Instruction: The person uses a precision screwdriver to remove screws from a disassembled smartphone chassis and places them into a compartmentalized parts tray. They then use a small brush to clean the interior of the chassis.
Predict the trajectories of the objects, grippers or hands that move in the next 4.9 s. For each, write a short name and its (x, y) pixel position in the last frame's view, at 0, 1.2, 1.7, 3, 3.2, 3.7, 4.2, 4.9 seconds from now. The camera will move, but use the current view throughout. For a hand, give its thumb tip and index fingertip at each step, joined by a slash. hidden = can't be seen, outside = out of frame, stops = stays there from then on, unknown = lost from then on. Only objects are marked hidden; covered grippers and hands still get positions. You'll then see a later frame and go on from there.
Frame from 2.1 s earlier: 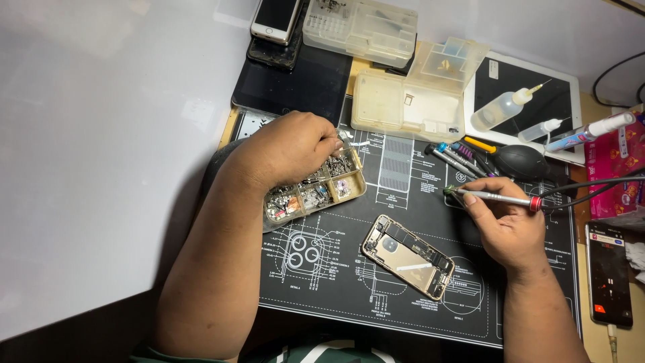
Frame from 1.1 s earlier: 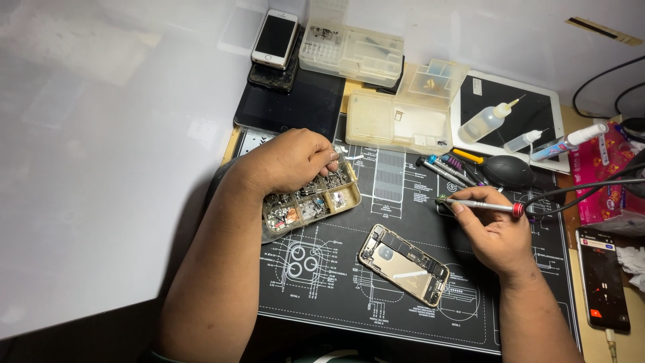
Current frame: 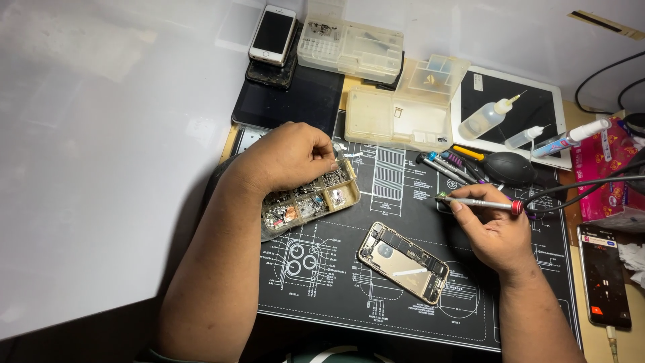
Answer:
silver precision screwdriver with red cap: (483, 204) (483, 205) (485, 205) (483, 204) (482, 206) (481, 205) (439, 169) (421, 176)
small clump of metal screws: hidden hidden hidden hidden hidden hidden (342, 165) (355, 169)
left hand: (332, 164)/(327, 173) (330, 155)/(326, 167) (325, 155)/(340, 149) (330, 162)/(339, 166) (329, 149)/(337, 158) (329, 150)/(339, 157) (342, 167)/(353, 163) (352, 170)/(368, 167)
right hand: (455, 204)/(454, 198) (456, 201)/(455, 193) (456, 202)/(457, 194) (455, 203)/(455, 196) (455, 205)/(456, 197) (454, 203)/(455, 196) (407, 173)/(403, 165) (400, 179)/(398, 172)

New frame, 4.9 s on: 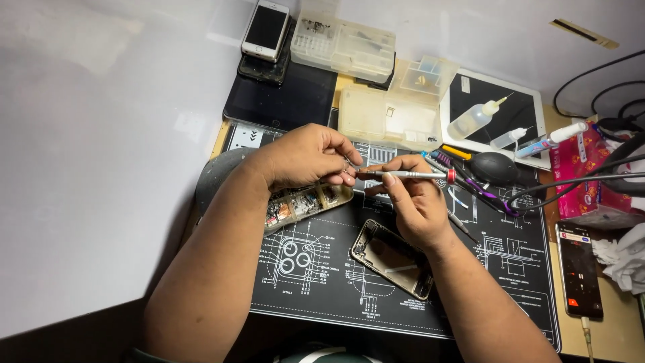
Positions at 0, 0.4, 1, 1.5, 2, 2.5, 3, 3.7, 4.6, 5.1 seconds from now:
silver precision screwdriver with red cap: (411, 174) (405, 178) (401, 180) (404, 180) (399, 184) (392, 186) (391, 186) (408, 184) (414, 186) (413, 185)
small clump of metal screws: (347, 167) (343, 169) (341, 167) (340, 167) (338, 170) (337, 171) (336, 172) (336, 166) (327, 158) (327, 159)
left hand: (344, 168)/(359, 165) (341, 162)/(361, 158) (339, 159)/(358, 159) (340, 158)/(359, 158) (338, 158)/(359, 158) (338, 160)/(358, 162) (336, 161)/(356, 165) (335, 155)/(354, 154) (334, 142)/(338, 152) (327, 136)/(336, 143)
right hand: (392, 177)/(389, 171) (378, 181)/(376, 173) (375, 183)/(374, 174) (381, 182)/(379, 174) (374, 186)/(373, 176) (369, 190)/(366, 179) (368, 189)/(366, 179) (378, 185)/(379, 176) (386, 184)/(387, 174) (384, 183)/(386, 174)

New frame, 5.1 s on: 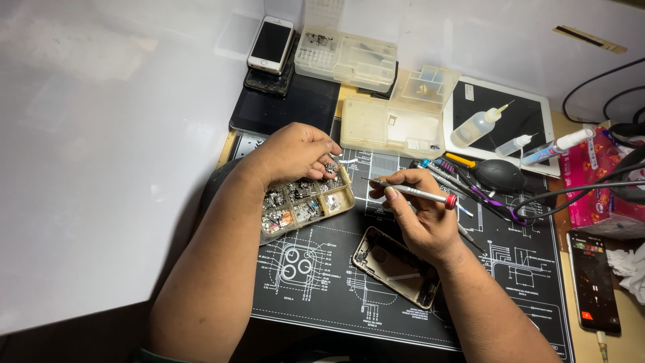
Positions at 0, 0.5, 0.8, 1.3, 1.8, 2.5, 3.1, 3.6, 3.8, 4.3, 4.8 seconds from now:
silver precision screwdriver with red cap: (415, 193) (417, 193) (419, 194) (422, 194) (423, 184) (401, 179) (420, 179) (415, 179) (414, 178) (421, 176) (432, 173)
left hand: (330, 145)/(340, 151) (323, 159)/(337, 148) (322, 162)/(338, 147) (325, 163)/(339, 148) (336, 178)/(340, 158) (343, 174)/(349, 165) (353, 184)/(360, 175) (354, 185)/(361, 179) (355, 185)/(360, 179) (356, 184)/(363, 178) (334, 180)/(342, 176)
right hand: (386, 190)/(388, 182) (389, 190)/(390, 180) (392, 189)/(392, 181) (394, 188)/(395, 181) (399, 186)/(395, 181) (382, 184)/(373, 179) (396, 180)/(394, 174) (392, 179)/(391, 173) (391, 180)/(390, 173) (398, 176)/(396, 169) (410, 173)/(408, 167)

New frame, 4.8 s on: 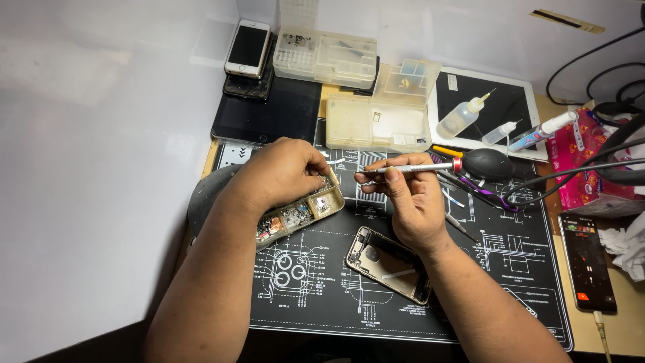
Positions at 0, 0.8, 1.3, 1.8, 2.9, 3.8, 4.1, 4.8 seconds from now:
silver precision screwdriver with red cap: (415, 168) (412, 171) (412, 171) (448, 162) (429, 167) (430, 170) stops
left hand: (317, 182)/(326, 178) (348, 185)/(350, 180) (344, 183)/(351, 182) (349, 186)/(347, 183) (368, 195)/(368, 183) (372, 186)/(372, 186) stops
right hand: (393, 170)/(391, 164) (390, 173)/(388, 165) (390, 174)/(387, 167) (418, 165)/(416, 161) (406, 173)/(401, 166) (406, 178)/(402, 170) (408, 178)/(404, 169) (404, 179)/(399, 171)

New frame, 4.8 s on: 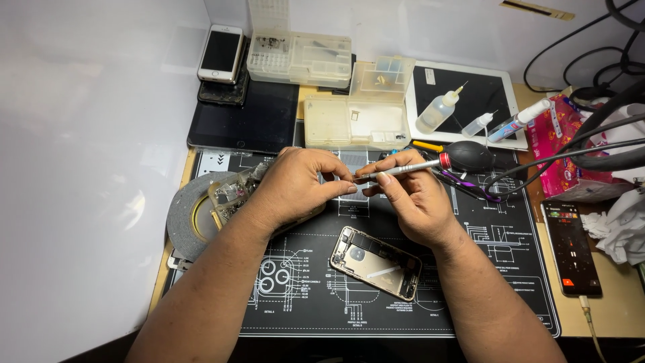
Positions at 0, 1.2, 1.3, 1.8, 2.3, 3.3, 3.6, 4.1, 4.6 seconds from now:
silver precision screwdriver with red cap: (407, 168) (411, 169) (414, 170) (402, 231) (396, 225) (387, 227) (383, 230) (377, 234) (370, 226)
left hand: (349, 186)/(352, 184) (342, 190)/(347, 181) (338, 193)/(344, 186) (341, 223)/(338, 217) (341, 220)/(336, 221) (347, 222)/(343, 218) stops
right hand: (382, 176)/(377, 169) (384, 177)/(381, 171) (389, 176)/(387, 169) (379, 241)/(378, 234) (373, 228)/(373, 226) (365, 230)/(365, 225) (358, 238)/(359, 232) (356, 240)/(356, 234) (354, 235)/(357, 227)

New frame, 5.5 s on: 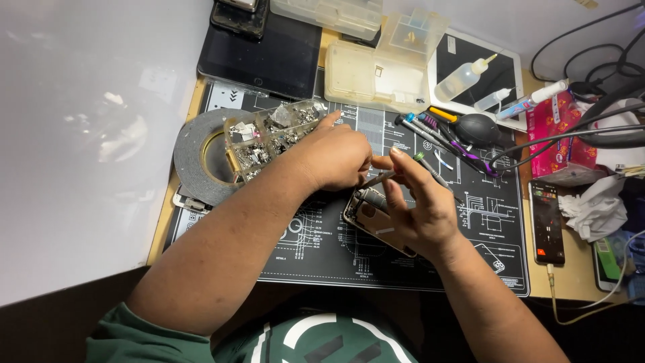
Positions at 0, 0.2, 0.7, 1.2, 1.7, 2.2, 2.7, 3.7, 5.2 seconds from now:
silver precision screwdriver with red cap: (381, 178) (380, 177) (382, 175) (384, 176) (391, 175) (386, 178) (388, 176) (431, 111) (426, 118)
left hand: (364, 178)/(357, 178) (367, 180)/(357, 178) (367, 177)/(356, 180) (357, 132)/(351, 132) (351, 134)/(345, 132) (350, 136)/(346, 131) (352, 135)/(348, 131) (353, 137)/(350, 131) (315, 140)/(308, 144)
right hand: (391, 182)/(396, 149) (378, 177)/(385, 150) (387, 176)/(394, 144) (378, 185)/(393, 151) (385, 182)/(399, 148) (376, 186)/(391, 153) (380, 188)/(402, 150) (426, 132)/(441, 103) (421, 136)/(432, 108)

